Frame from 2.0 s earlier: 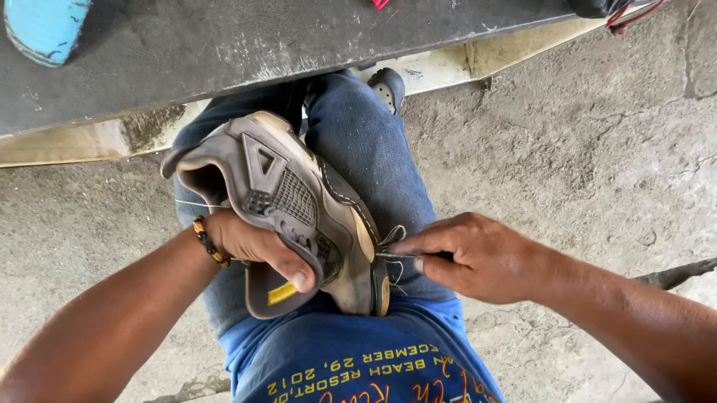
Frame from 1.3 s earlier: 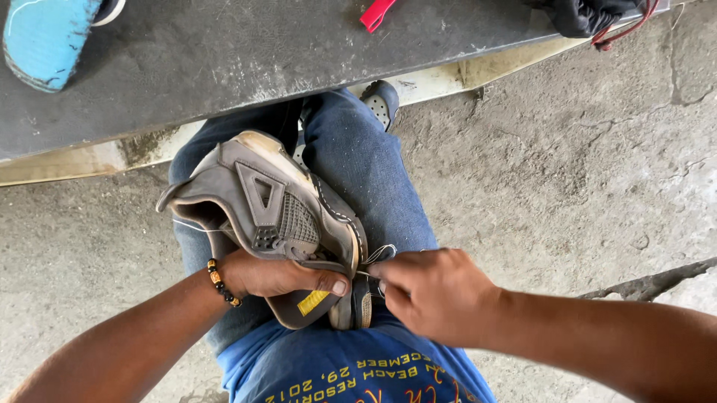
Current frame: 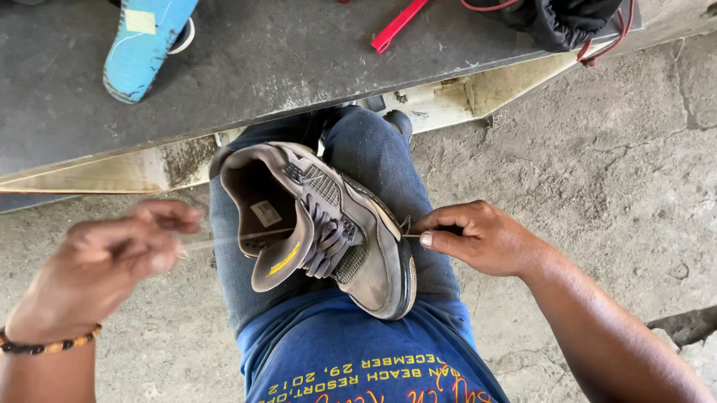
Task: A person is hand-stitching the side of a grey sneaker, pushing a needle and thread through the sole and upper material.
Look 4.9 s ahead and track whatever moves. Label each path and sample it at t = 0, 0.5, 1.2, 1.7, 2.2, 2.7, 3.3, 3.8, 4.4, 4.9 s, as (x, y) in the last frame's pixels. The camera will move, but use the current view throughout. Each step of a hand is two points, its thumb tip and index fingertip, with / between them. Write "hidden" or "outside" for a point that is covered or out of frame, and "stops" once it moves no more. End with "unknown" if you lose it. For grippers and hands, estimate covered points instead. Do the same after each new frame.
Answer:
stitching awl: (426, 234) (426, 236) (420, 236) (415, 235) (407, 238) (448, 227) (439, 242) (426, 239) (428, 236) (432, 239)
left hand: (173, 262)/(181, 272) (287, 234)/(276, 233) (264, 236)/(263, 240) (303, 221)/(306, 216) (295, 238)/(301, 226) (321, 226)/(333, 205) (300, 230)/(311, 205) (200, 223)/(195, 213) (227, 235)/(226, 206) (221, 255)/(223, 264)
right hand: (425, 245)/(412, 242) (424, 241)/(413, 241) (421, 248)/(411, 242) (423, 250)/(412, 237) (408, 256)/(428, 267) (416, 254)/(461, 253) (406, 290)/(431, 272) (437, 255)/(424, 247) (439, 246)/(424, 237) (439, 250)/(426, 240)

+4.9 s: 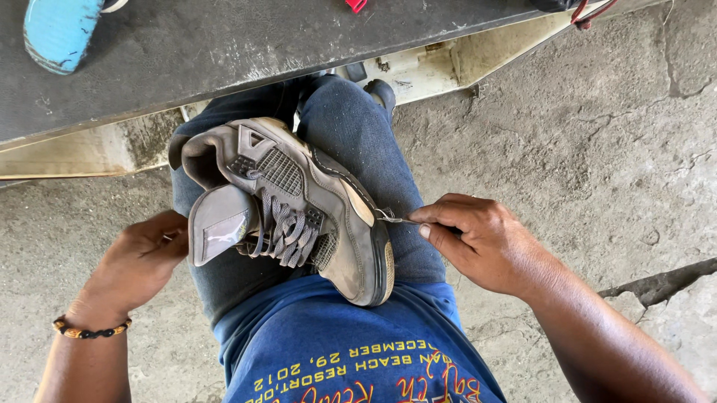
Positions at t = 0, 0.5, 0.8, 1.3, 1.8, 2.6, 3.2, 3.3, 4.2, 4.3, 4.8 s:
grey sneaker: (286, 204) (286, 204) (284, 205) (282, 206) (282, 204) (273, 204) (271, 207) (271, 206) (276, 217) (271, 222) (268, 215)
stitching awl: (417, 223) (506, 203) (406, 209) (394, 217) (397, 220) (394, 234) (398, 241) (399, 241) (384, 239) stops
white thread: (388, 216) (427, 202) (384, 211) (379, 216) (381, 220) (389, 194) stops
left hand: (192, 244)/(195, 253) (102, 254)/(104, 272) (207, 235)/(227, 214) (214, 219)/(212, 222) (177, 200)/(132, 232) (260, 274)/(329, 223) (250, 272)/(302, 185) (251, 272)/(308, 191) (276, 292)/(312, 259) (276, 288)/(285, 286) (290, 273)/(307, 271)
right hand: (424, 234)/(411, 224) (510, 224)/(493, 221) (398, 222)/(387, 191) (361, 257)/(407, 235) (368, 253)/(400, 231) (413, 258)/(391, 229) (424, 262)/(390, 237) (426, 262)/(391, 237) (406, 264)/(394, 242) (406, 258)/(399, 252) (397, 257)/(395, 260)

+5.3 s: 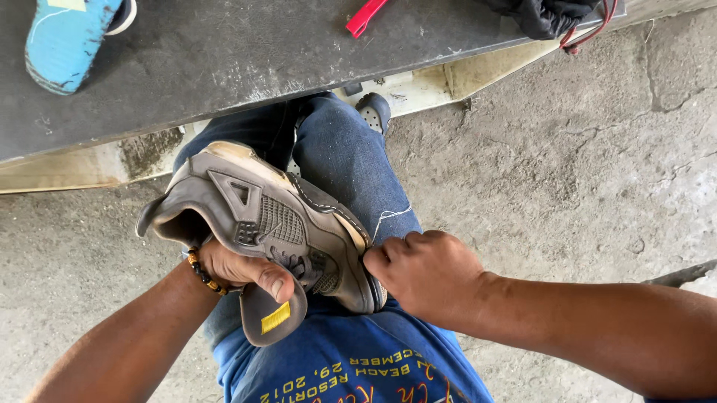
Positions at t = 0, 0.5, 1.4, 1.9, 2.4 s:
grey sneaker: (269, 229) (300, 229) (295, 230) (294, 227) (286, 231)
stitching awl: (392, 255) (404, 244) (393, 246) (397, 244) (430, 232)
left hand: (312, 271)/(332, 262) (217, 273)/(210, 234) (292, 240)/(312, 231) (294, 231)/(310, 208) (305, 244)/(316, 207)
right hand: (392, 276)/(387, 270) (409, 257)/(413, 253) (403, 247)/(409, 266) (401, 251)/(413, 265) (402, 256)/(441, 262)

